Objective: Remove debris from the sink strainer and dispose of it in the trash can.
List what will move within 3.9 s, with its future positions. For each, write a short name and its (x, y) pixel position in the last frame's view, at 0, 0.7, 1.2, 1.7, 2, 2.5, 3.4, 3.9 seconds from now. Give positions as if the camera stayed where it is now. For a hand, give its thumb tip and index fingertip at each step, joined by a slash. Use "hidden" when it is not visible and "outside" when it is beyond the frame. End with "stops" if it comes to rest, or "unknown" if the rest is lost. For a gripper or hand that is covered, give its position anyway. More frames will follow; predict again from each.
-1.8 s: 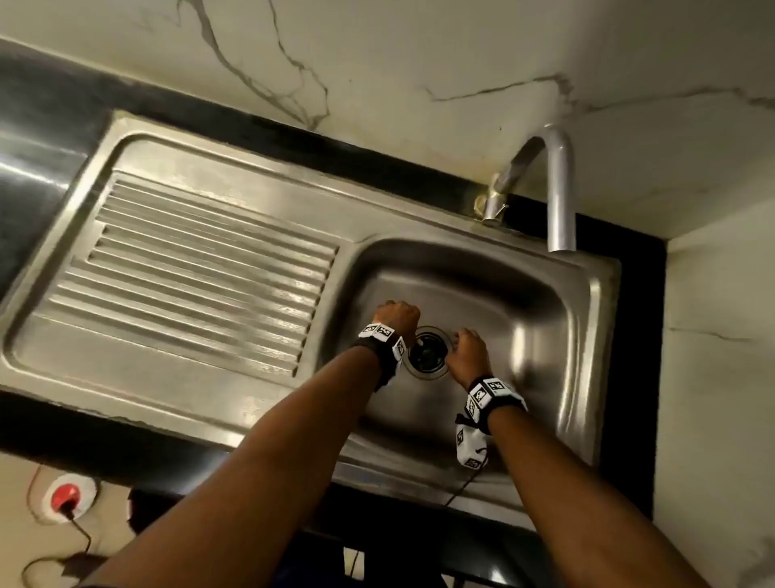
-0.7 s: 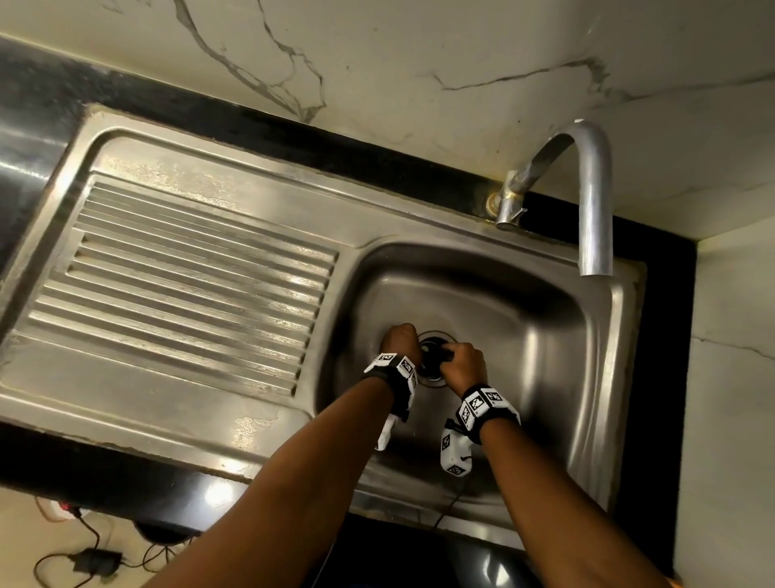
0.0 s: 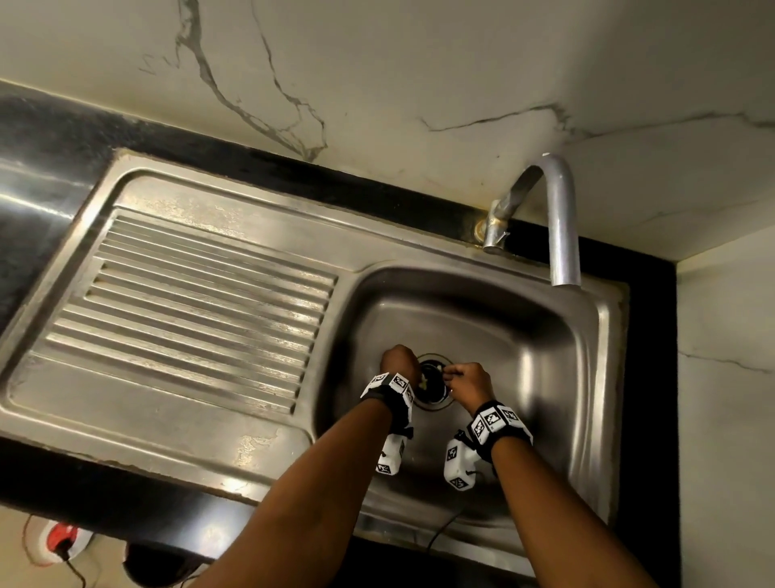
round metal sink strainer: (431, 379) (404, 362) (394, 363) (405, 358) (418, 361) (387, 430) outside outside
green leafy food scraps: (430, 381) (405, 363) (395, 364) (407, 359) (421, 359) (389, 427) outside outside
left hand: (416, 369)/(415, 368) (388, 355)/(388, 349) (379, 352)/(373, 346) (394, 352)/(383, 350) (399, 359)/(400, 352) (371, 447)/(381, 425) outside outside
right hand: (445, 380)/(441, 375) (434, 382)/(428, 376) (424, 383)/(421, 375) (446, 376)/(446, 369) (450, 371)/(453, 366) (404, 420)/(406, 412) outside outside

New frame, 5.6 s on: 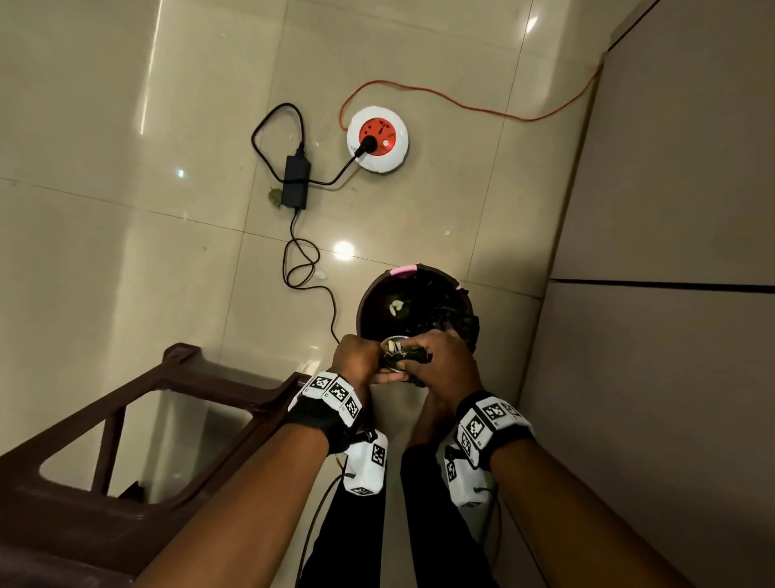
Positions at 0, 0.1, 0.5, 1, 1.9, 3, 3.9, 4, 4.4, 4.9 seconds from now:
round metal sink strainer: (398, 354) (399, 358) (403, 363) (399, 367) (394, 362) (405, 363) (401, 375) (401, 371) (397, 365) (392, 365)
green leafy food scraps: (407, 353) (409, 352) (417, 326) (406, 359) (402, 314) stops
left hand: (390, 356)/(395, 359) (391, 359)/(398, 361) (383, 355)/(389, 360) (384, 357)/(392, 365) (380, 355)/(386, 364) (393, 374)/(402, 361) (380, 385)/(398, 370) (384, 383)/(400, 368) (380, 378)/(393, 363) (376, 377)/(390, 362)
right hand: (401, 363)/(402, 344) (406, 363)/(403, 344) (414, 337)/(416, 314) (402, 361)/(394, 350) (410, 358)/(396, 343) (413, 344)/(407, 340) (394, 360)/(395, 347) (399, 354)/(400, 340) (420, 327)/(423, 315) (421, 327)/(420, 315)

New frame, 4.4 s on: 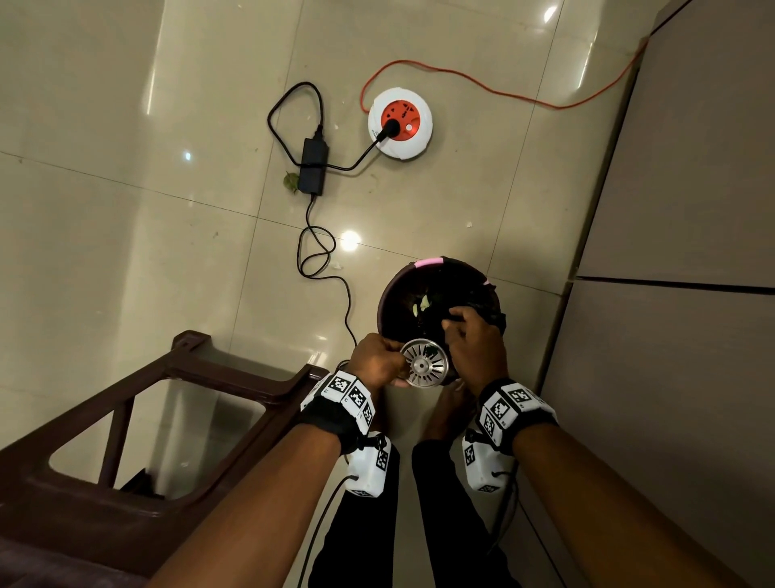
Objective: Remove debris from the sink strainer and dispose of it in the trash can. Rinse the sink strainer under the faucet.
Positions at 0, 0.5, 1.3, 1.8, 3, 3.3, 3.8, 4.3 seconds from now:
round metal sink strainer: (423, 363) (418, 363) (420, 361) (421, 360) (428, 355) (435, 360) (440, 352) (543, 385)
left hand: (405, 376)/(418, 361) (401, 375)/(414, 359) (400, 363)/(421, 351) (400, 367)/(417, 357) (417, 341)/(412, 348) (420, 357)/(426, 372) (425, 349)/(425, 357) (517, 364)/(519, 362)
right hand: (447, 323)/(450, 311) (448, 324)/(448, 311) (430, 345)/(436, 338) (453, 332)/(443, 321) (445, 354)/(447, 364) (460, 353)/(461, 366) (466, 349)/(463, 355) (578, 394)/(573, 412)

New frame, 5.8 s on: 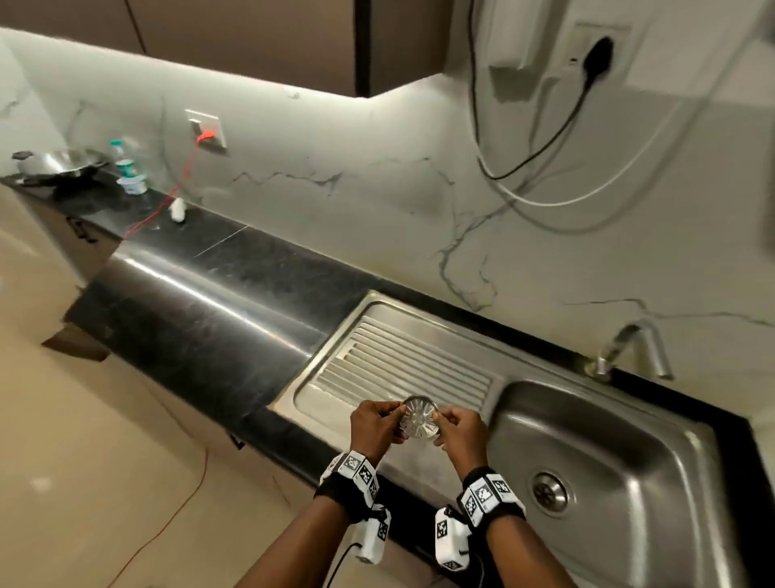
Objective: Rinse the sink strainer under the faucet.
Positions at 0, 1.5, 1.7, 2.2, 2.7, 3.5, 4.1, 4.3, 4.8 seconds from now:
round metal sink strainer: (419, 417) (605, 451) (601, 448) (595, 446) (599, 448) (610, 417) (643, 416) (626, 409) (642, 419)
small metal faucet handle: (601, 370) (625, 360) (622, 363) (613, 364) stops
left hand: (405, 409)/(408, 412) (618, 364)/(614, 371) (616, 363)/(612, 369) (611, 368)/(607, 370) (609, 370)/(607, 372) (601, 404)/(594, 408) (630, 401)/(634, 405) (610, 387)/(604, 388) (623, 409)/(624, 412)
right hand: (435, 416)/(433, 426) (620, 453)/(615, 464) (613, 448)/(612, 461) (608, 443)/(605, 457) (613, 449)/(607, 455) (619, 415)/(619, 428) (646, 424)/(649, 421) (638, 412)/(634, 412) (656, 418)/(663, 418)

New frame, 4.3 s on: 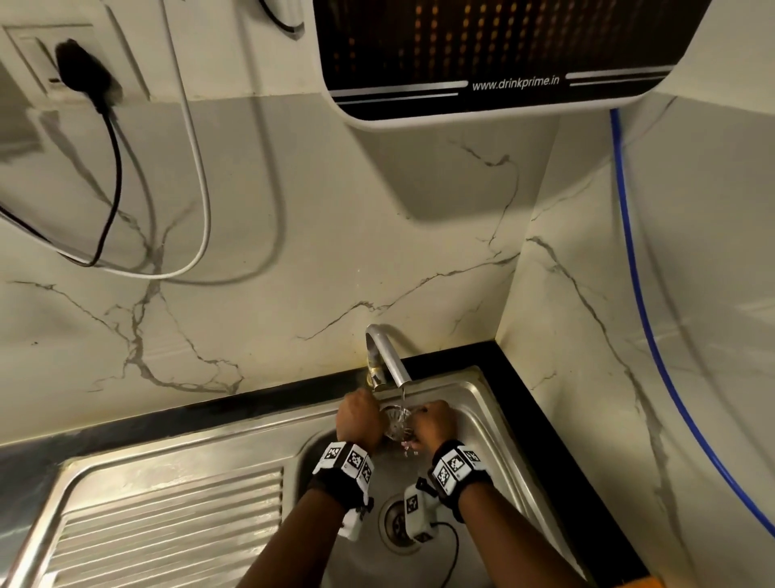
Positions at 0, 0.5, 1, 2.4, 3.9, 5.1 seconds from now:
round metal sink strainer: (398, 423) (415, 423) (396, 420) (398, 419) (403, 428) (394, 431)
left hand: (377, 410)/(374, 412) (398, 422)/(400, 425) (381, 412)/(385, 413) (385, 416)/(385, 423) (393, 417)/(387, 432) (388, 413)/(388, 417)
right hand: (408, 421)/(404, 424) (423, 416)/(428, 411) (394, 400)/(393, 396) (410, 402)/(406, 401) (404, 412)/(408, 419) (397, 415)/(397, 419)

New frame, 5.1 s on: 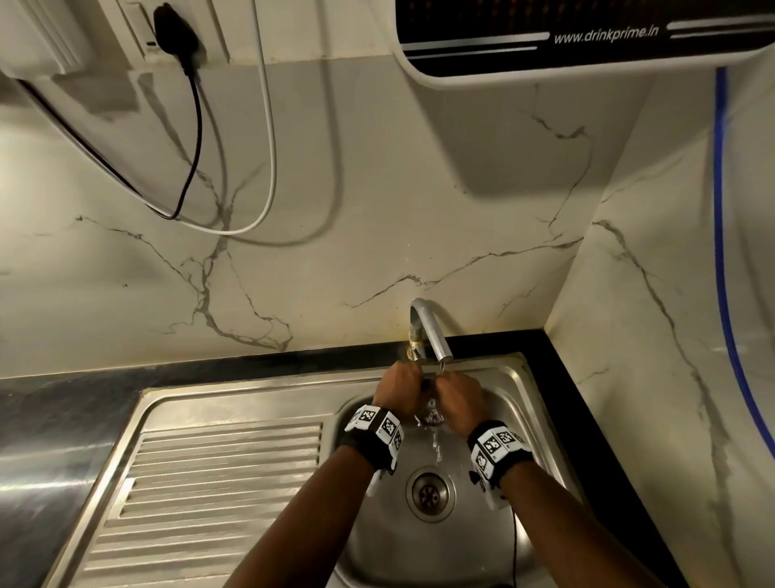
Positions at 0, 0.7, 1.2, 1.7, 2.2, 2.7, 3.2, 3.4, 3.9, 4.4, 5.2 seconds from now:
round metal sink strainer: (430, 402) (437, 397) (433, 397) (434, 388) (436, 384) (442, 398) (431, 392) (426, 391) (433, 398) (434, 399) (437, 393)
left hand: (426, 385)/(425, 389) (423, 383)/(428, 392) (431, 387)/(428, 393) (433, 383)/(429, 388) (428, 375)/(424, 381) (426, 390)/(427, 397) (426, 387)/(418, 402) (421, 381)/(419, 398) (423, 397)/(422, 401) stops
right hand: (434, 389)/(434, 393) (450, 380)/(448, 385) (439, 390)/(438, 392) (436, 382)/(434, 380) (446, 379)/(449, 389) (452, 384)/(452, 389) (435, 416)/(447, 369) (432, 417)/(441, 365) (455, 423)/(445, 400) (453, 414)/(451, 363) (470, 429)/(447, 386)

